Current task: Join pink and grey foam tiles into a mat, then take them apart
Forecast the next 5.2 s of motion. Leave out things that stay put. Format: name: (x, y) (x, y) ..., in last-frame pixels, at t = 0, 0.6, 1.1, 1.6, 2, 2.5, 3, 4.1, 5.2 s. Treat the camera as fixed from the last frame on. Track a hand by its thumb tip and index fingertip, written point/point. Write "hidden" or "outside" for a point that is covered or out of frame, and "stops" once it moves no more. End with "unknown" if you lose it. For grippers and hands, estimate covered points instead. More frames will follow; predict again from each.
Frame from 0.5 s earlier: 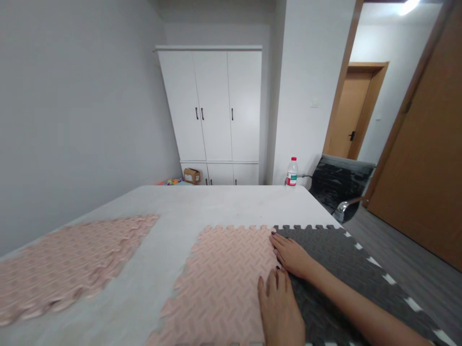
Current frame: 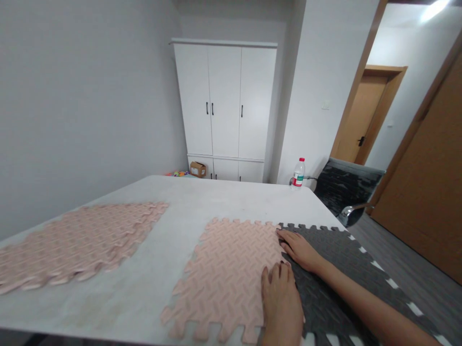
pink foam tile: (90, 235) (90, 235) (179, 222) (257, 210) (313, 202) (303, 205) stops
left hand: (296, 285)/(291, 265) (192, 258)/(195, 245) unknown
right hand: (284, 244)/(277, 234) (287, 249)/(278, 237) (323, 246)/(315, 234) (355, 219)/(341, 219) (359, 206)/(350, 210) (337, 218)/(336, 213) (341, 219)/(338, 215) (329, 221)/(329, 215) (333, 224)/(331, 216)

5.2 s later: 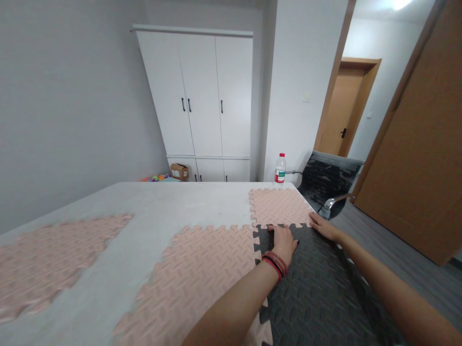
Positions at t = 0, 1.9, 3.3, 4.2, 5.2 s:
pink foam tile: (54, 257) (74, 219) (222, 207) stops
left hand: (298, 241)/(286, 224) (66, 231)/(55, 241) (189, 226)/(184, 226) (188, 224)/(185, 226) (190, 229)/(187, 227)
right hand: (310, 222)/(309, 213) (298, 225)/(310, 215) unknown

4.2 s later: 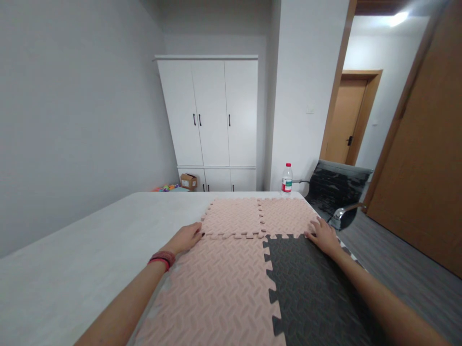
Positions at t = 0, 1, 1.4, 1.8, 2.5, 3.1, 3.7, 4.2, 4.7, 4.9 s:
left hand: (202, 233)/(200, 235) (204, 238)/(201, 235) (203, 239)/(201, 235) (203, 238)/(200, 235) (203, 237)/(201, 234) (216, 234)/(206, 232) (216, 232)/(209, 226) (264, 217)/(262, 210) stops
right hand: (306, 231)/(310, 222) (260, 230)/(263, 231) (259, 231)/(259, 230) (263, 237)/(257, 235) (259, 234)/(255, 228) (242, 235)/(250, 231) (260, 233)/(262, 229) (320, 232)/(317, 224) stops

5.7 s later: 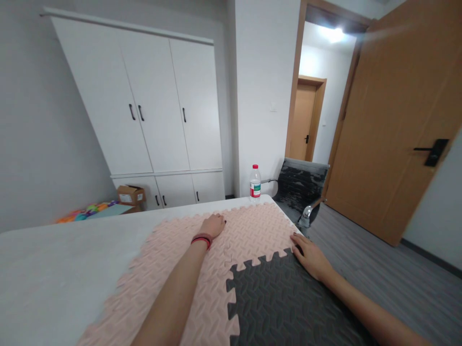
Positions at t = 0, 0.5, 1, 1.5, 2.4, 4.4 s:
left hand: (226, 225)/(223, 220) (229, 219)/(226, 214) (229, 236)/(224, 219) (229, 244)/(222, 228) outside outside

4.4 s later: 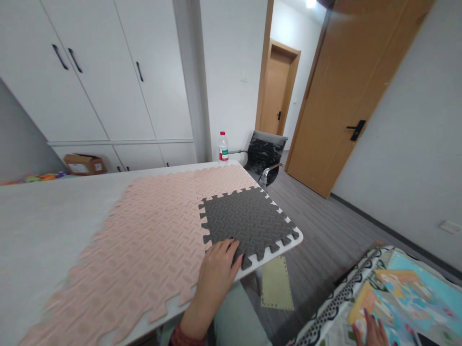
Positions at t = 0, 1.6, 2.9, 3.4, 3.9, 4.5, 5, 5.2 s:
dark grey foam tile: (245, 221) (249, 221) (266, 167) (245, 185) (220, 209) (159, 257) stops
pink foam tile: (219, 180) (219, 180) (219, 180) (219, 180) (219, 180) (219, 180) (218, 177) (207, 159)
left hand: (240, 256)/(240, 244) (189, 299)/(199, 260) (186, 303)/(196, 261) (186, 303)/(195, 262) (142, 327)/(103, 297) (86, 320)/(81, 291) (84, 326)/(86, 293) (82, 326)/(87, 292)

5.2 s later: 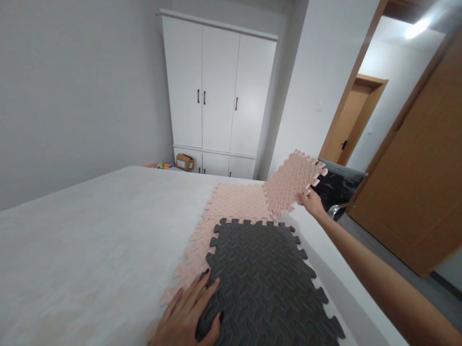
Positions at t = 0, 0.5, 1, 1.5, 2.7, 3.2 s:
pink foam tile: (292, 182) (294, 165) (311, 147) (268, 276) (254, 279) (254, 279)
pink foam tile: (240, 200) (240, 200) (240, 200) (240, 200) (188, 151) (289, 260)
left hand: (212, 311)/(219, 280) (208, 311)/(218, 281) (204, 308)/(212, 277) (205, 312)/(206, 279) (205, 320)/(207, 280) (179, 301)/(177, 273)
right hand: (298, 193)/(299, 193) (302, 171)/(306, 174) (337, 164)/(338, 167) (308, 256)/(311, 262) (248, 201)/(253, 205) (350, 274)/(334, 256)

